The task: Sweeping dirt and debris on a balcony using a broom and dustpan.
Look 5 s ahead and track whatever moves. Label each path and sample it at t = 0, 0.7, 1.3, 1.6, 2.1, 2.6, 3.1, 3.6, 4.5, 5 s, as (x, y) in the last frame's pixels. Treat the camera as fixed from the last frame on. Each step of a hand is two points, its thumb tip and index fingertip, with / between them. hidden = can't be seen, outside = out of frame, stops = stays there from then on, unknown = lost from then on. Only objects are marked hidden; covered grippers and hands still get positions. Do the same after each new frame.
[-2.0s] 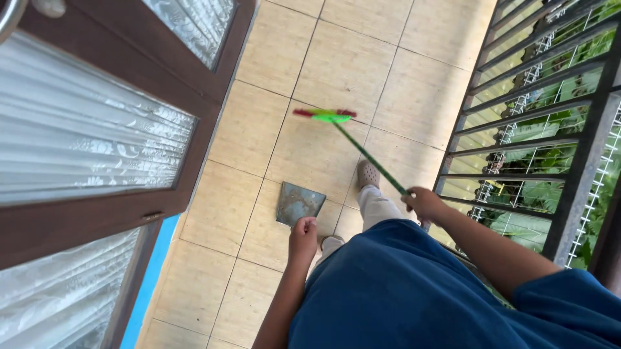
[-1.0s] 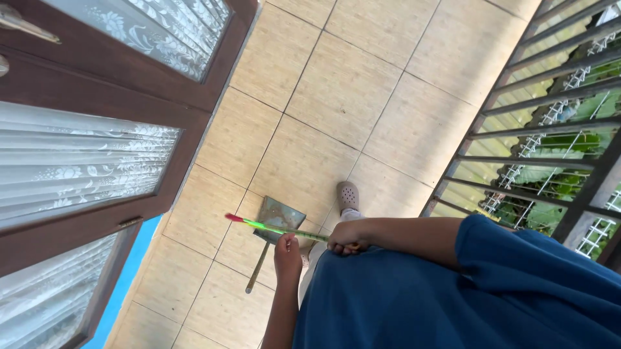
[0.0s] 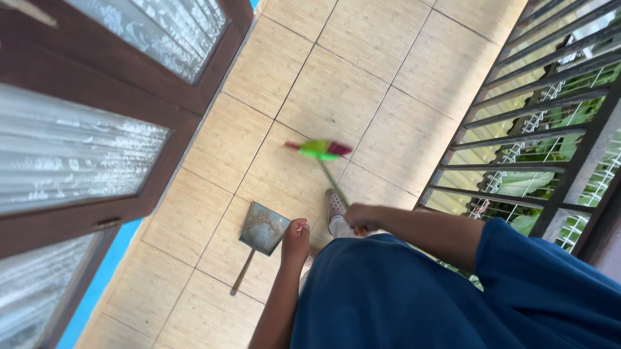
green broom with red and yellow bristles: (327, 174) (296, 170) (270, 239) (289, 176) (305, 146) (258, 205) (267, 187) (267, 198) (250, 244) (234, 300)
gray long-handled dustpan: (263, 230) (263, 230) (263, 230) (263, 230) (263, 230) (263, 230) (263, 230) (253, 246) (251, 260) (247, 271)
left hand: (306, 224)/(306, 219) (298, 240)/(299, 237) (288, 252)/(289, 247) (284, 232)/(284, 227) (296, 218)/(295, 216) (286, 246)/(281, 243) (268, 280)/(246, 295) (265, 270)/(264, 275) (273, 276)/(270, 280) (270, 276)/(267, 282)
right hand: (348, 223)/(350, 224) (338, 193)/(342, 194) (324, 229)/(327, 231) (337, 180)/(339, 180) (335, 168)/(337, 166) (313, 202)/(313, 203) (329, 208)/(330, 198) (316, 229)/(322, 219) (322, 269)/(319, 264) (288, 320)/(289, 313)

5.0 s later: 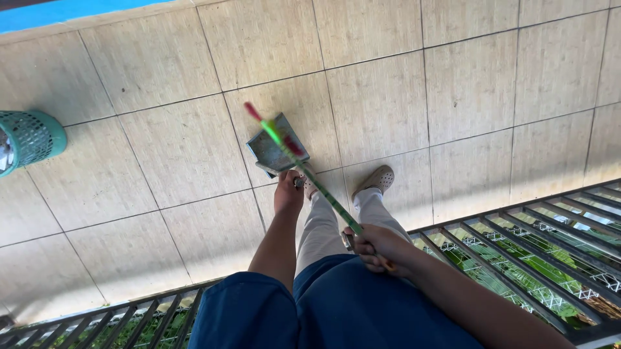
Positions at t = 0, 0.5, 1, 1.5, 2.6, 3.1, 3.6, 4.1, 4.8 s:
green broom with red and yellow bristles: (310, 177) (323, 137) (255, 164) (207, 68) (163, 65) (173, 104) (184, 169) (217, 187) (213, 145)
gray long-handled dustpan: (275, 150) (261, 156) (242, 160) (222, 160) (216, 156) (215, 175) (233, 195) (269, 209) (282, 208)
left hand: (304, 177)/(296, 179) (284, 184)/(277, 186) (250, 186)/(247, 188) (215, 177)/(213, 181) (197, 179)/(195, 183) (203, 181)/(203, 186) (229, 213)/(228, 218) (258, 223)/(259, 229) (276, 228)/(276, 234)
right hand: (354, 241)/(344, 233) (362, 217)/(359, 208) (328, 223)/(315, 216) (257, 123)/(266, 118) (225, 84)/(236, 90) (224, 135)/(241, 141) (256, 145)/(261, 148) (275, 184)/(282, 177) (271, 141)/(273, 126)

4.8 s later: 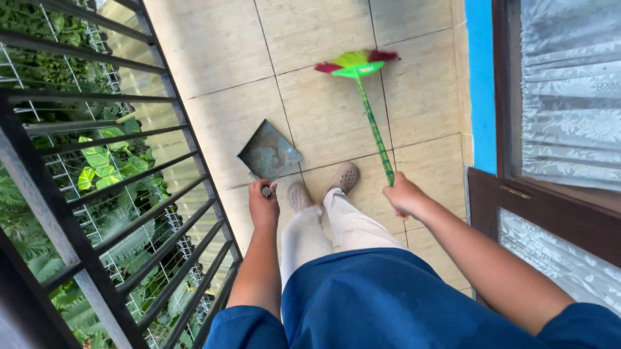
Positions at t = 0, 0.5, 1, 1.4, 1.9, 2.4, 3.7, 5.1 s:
green broom with red and yellow bristles: (370, 114) (281, 190) (264, 101) (256, 195) (257, 140) (269, 136) outside outside
gray long-handled dustpan: (269, 153) (261, 157) (242, 172) (240, 164) (236, 166) (244, 159) (280, 79) (270, 26)
left hand: (275, 184)/(269, 186) (270, 190)/(264, 193) (257, 196)/(254, 201) (253, 191)/(251, 196) (249, 186)/(246, 191) (237, 184)/(238, 188) (252, 101)/(250, 106) (239, 98)/(241, 102)
right hand: (385, 189)/(393, 182) (361, 237)/(353, 231) (293, 166)/(308, 156) (343, 225)/(341, 216) (303, 192)/(314, 181) (361, 216)/(352, 201) (335, 58)/(336, 61) (319, 49)/(314, 49)

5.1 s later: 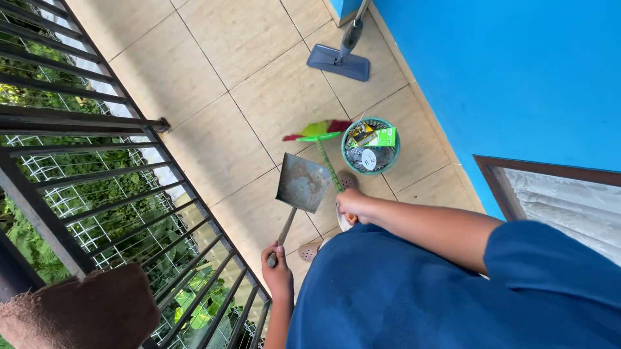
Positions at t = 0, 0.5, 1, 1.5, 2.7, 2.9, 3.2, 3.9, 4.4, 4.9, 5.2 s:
green broom with red and yellow bristles: (326, 159) (352, 120) (315, 170) (293, 72) (312, 167) (298, 179) (325, 127) (314, 150) (301, 213) (354, 133) (310, 177)
gray long-handled dustpan: (303, 184) (306, 206) (293, 198) (292, 190) (281, 181) (279, 183) (279, 183) (280, 173) (285, 167) (278, 175) (274, 174)
left hand: (279, 248)/(280, 250) (284, 256)/(284, 258) (277, 262)/(278, 266) (280, 258)/(281, 259) (294, 201)/(288, 204) (291, 200)/(287, 203) (295, 201)/(292, 203) (296, 199)/(292, 200) (297, 197)/(293, 196) (292, 205)/(288, 207) (294, 204)/(291, 206)
right hand: (342, 205)/(339, 204) (350, 173)/(342, 171) (342, 204)/(341, 207) (313, 112)/(313, 116) (349, 221)/(354, 224) (352, 243)/(351, 245) (362, 182)/(364, 188) (369, 204)/(371, 200) (353, 254)/(353, 250) (394, 196)/(396, 191) (348, 228)/(353, 227)

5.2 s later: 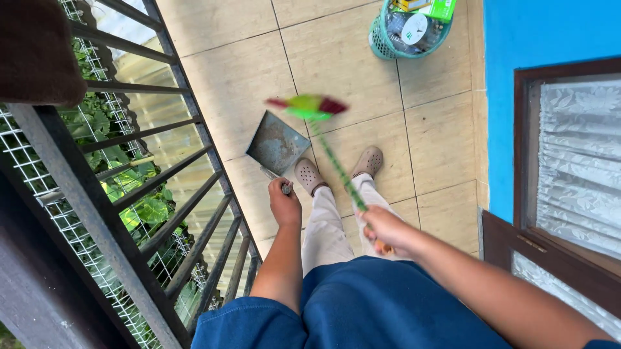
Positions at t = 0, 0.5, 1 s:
green broom with red and yellow bristles: (327, 151) (305, 116) (313, 186)
right hand: (360, 213)/(359, 214) (378, 187)/(375, 182) (382, 230)/(372, 228)

